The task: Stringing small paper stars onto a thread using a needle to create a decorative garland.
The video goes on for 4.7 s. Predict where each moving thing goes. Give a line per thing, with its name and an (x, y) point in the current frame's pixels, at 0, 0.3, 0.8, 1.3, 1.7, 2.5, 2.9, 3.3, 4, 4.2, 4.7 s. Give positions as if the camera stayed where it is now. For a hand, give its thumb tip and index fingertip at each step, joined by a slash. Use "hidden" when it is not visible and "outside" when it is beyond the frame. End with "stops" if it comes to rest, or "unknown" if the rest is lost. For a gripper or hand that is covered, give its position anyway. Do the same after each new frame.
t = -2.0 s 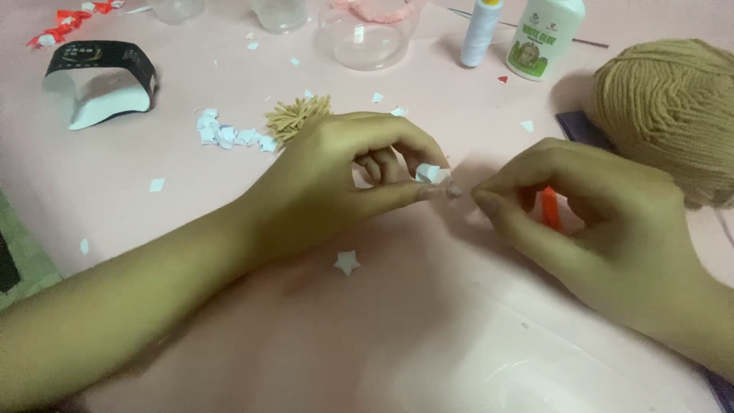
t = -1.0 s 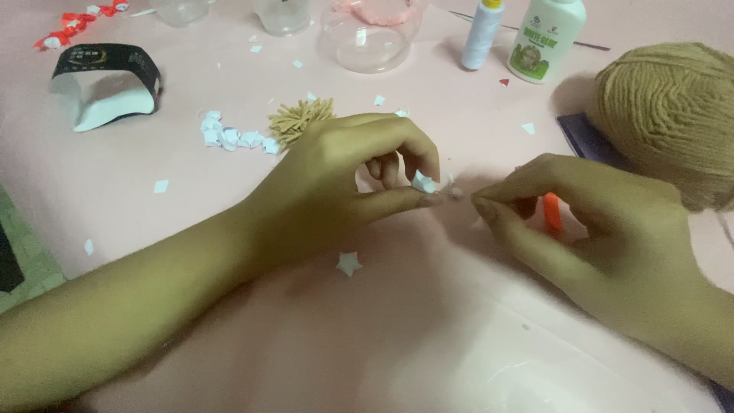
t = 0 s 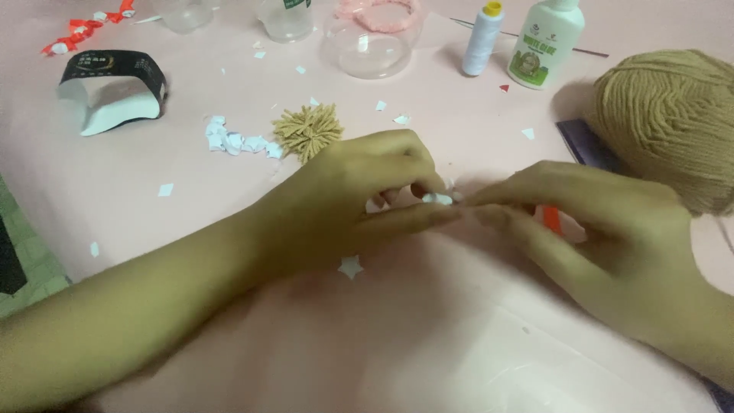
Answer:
white paper star: (438, 200) (437, 217) (446, 204) (447, 206) (443, 211) (440, 208) (440, 205) (441, 202) (442, 194) stops
threaded sewing needle: (460, 204) (465, 212) (471, 199) (476, 187) (475, 192) (467, 202) (467, 199) (471, 196) (469, 192) (466, 192) (463, 191)
left hand: (447, 220)/(440, 211) (450, 244)/(431, 226) (446, 218)/(470, 192) (446, 213)/(449, 173) (441, 219)/(448, 209) (442, 214)/(444, 208) (444, 213)/(446, 206) (446, 211)/(442, 203) (444, 206)/(439, 195) (441, 204)/(440, 190) (446, 211)/(443, 193)
right hand: (491, 214)/(470, 196) (499, 203)/(488, 203) (534, 178)/(517, 193) (512, 172)/(492, 187) (509, 172)/(494, 189) (498, 196)/(475, 184) (501, 195)/(483, 190) (505, 189)/(489, 186) (506, 183)/(490, 187) (505, 184)/(486, 185) (498, 196)/(476, 180)

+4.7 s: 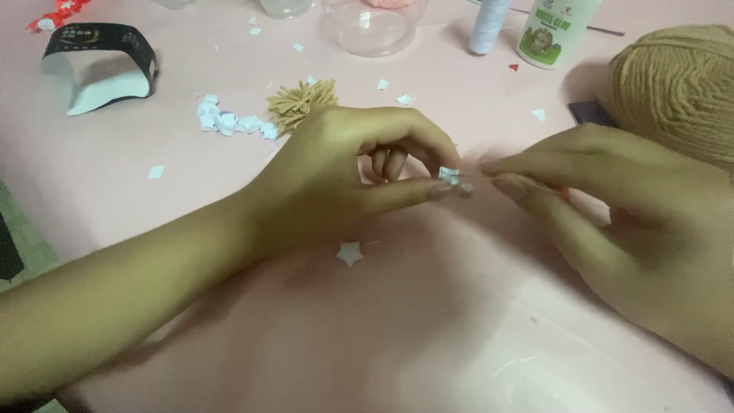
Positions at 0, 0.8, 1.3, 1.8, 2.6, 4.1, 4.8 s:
left hand: (453, 195)/(450, 176) (430, 178)/(461, 158) (442, 187)/(455, 165) (451, 185)/(454, 170) (445, 183)/(448, 168) stops
right hand: (509, 180)/(486, 162) (495, 183)/(476, 162) (514, 174)/(500, 176) (507, 181)/(488, 172) (508, 184)/(497, 179) (508, 182)/(506, 186) (510, 187)/(508, 183)

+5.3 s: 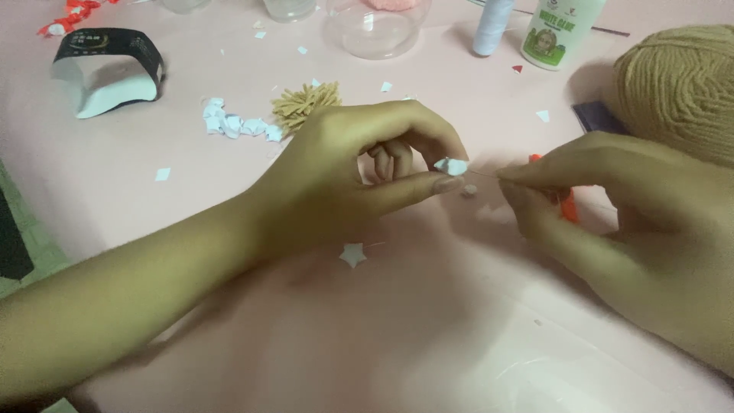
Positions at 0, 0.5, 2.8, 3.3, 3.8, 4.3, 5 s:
white paper star: (452, 166) (452, 167) (452, 171) (455, 164) (457, 161) (445, 147) (487, 63)
threaded sewing needle: (483, 173) (483, 172) hidden (480, 174) (483, 173) (474, 164) (547, 95)
left hand: (449, 185)/(452, 167) (450, 187)/(451, 166) (448, 187)/(452, 169) (453, 180)/(462, 165) (450, 175)/(475, 153) (445, 166)/(455, 146) (496, 86)/(507, 79)

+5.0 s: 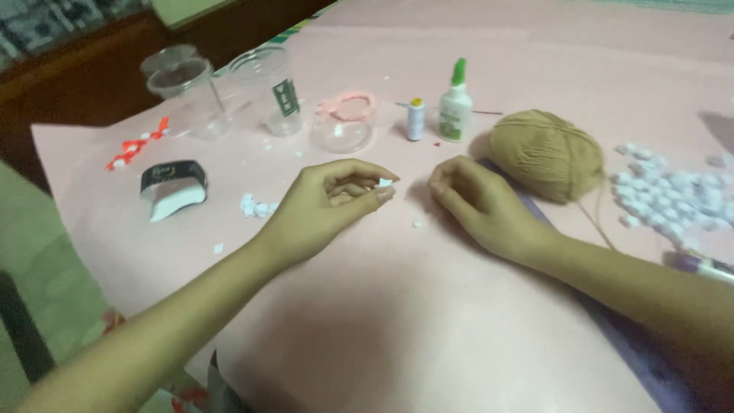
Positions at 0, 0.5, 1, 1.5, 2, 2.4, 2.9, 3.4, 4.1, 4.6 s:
white paper star: (384, 182) (374, 169) (352, 187) (359, 192) (364, 201) (368, 205) stops
threaded sewing needle: (422, 184) (442, 158) (399, 168) (376, 185) (386, 200) (385, 202) stops
left hand: (390, 192)/(397, 185) (379, 180)/(389, 170) (358, 194)/(356, 184) (357, 196)/(365, 186) (366, 208)/(371, 197) (369, 213)/(372, 202) (373, 217)/(371, 205) (371, 217)/(370, 205) (369, 214)/(372, 203) (373, 218)/(371, 211)
right hand: (437, 185)/(434, 191) (458, 163)/(451, 172) (410, 173)/(407, 184) (392, 189)/(388, 186) (400, 201)/(400, 200) (398, 206)/(402, 207) stops

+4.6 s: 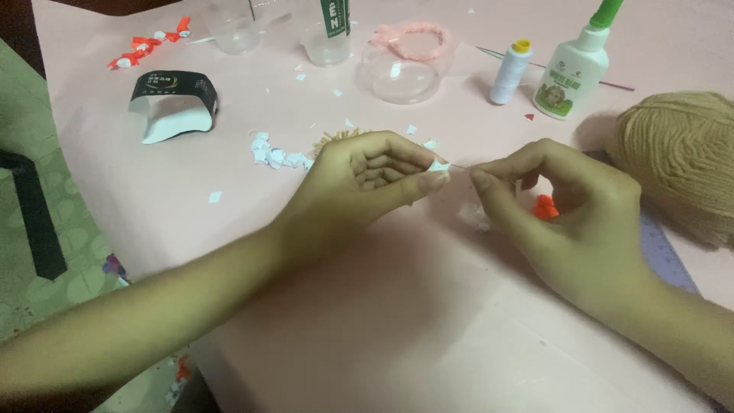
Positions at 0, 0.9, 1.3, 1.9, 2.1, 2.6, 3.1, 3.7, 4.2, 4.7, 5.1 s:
left hand: (439, 183)/(438, 170) (430, 168)/(443, 152) (428, 167)/(444, 151) (432, 170)/(441, 159) (430, 168)/(440, 165) (435, 178)/(437, 161) (438, 183)/(437, 167) (430, 173)/(444, 152) (433, 171)/(448, 151) (436, 178)/(448, 154) (436, 184)/(445, 159)

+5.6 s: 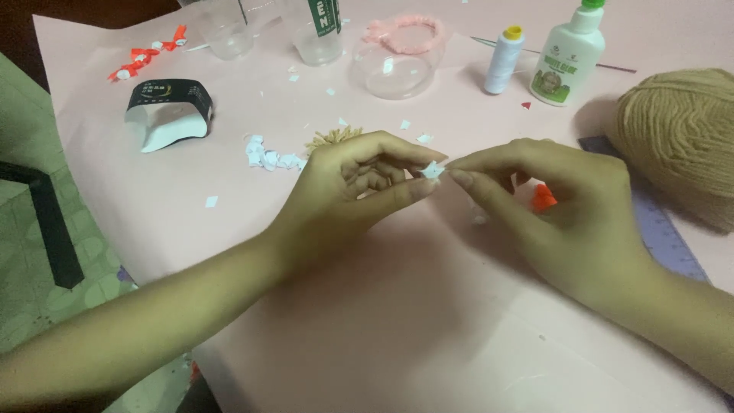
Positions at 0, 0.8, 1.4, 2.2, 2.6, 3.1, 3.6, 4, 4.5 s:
white paper star: (432, 170) (419, 147) (422, 152) (426, 162) (427, 166) (431, 170) (414, 139) (406, 129) (410, 134)
threaded sewing needle: (446, 169) (436, 155) (436, 159) (439, 167) (440, 169) (443, 172) (440, 148) (439, 141) (442, 147)
left hand: (427, 186)/(437, 164) (416, 161)/(427, 139) (419, 166)/(429, 150) (423, 178)/(433, 161) (425, 181)/(433, 162) (427, 184)/(439, 165) (412, 154)/(421, 132) (403, 142)/(411, 120) (406, 149)/(412, 126)
right hand: (462, 179)/(455, 174) (460, 176)/(448, 162) (462, 178)/(444, 162) (461, 182)/(443, 168) (461, 183)/(445, 169) (458, 184)/(447, 169) (466, 167)/(456, 160) (472, 166)/(468, 160) (473, 170)/(471, 165)

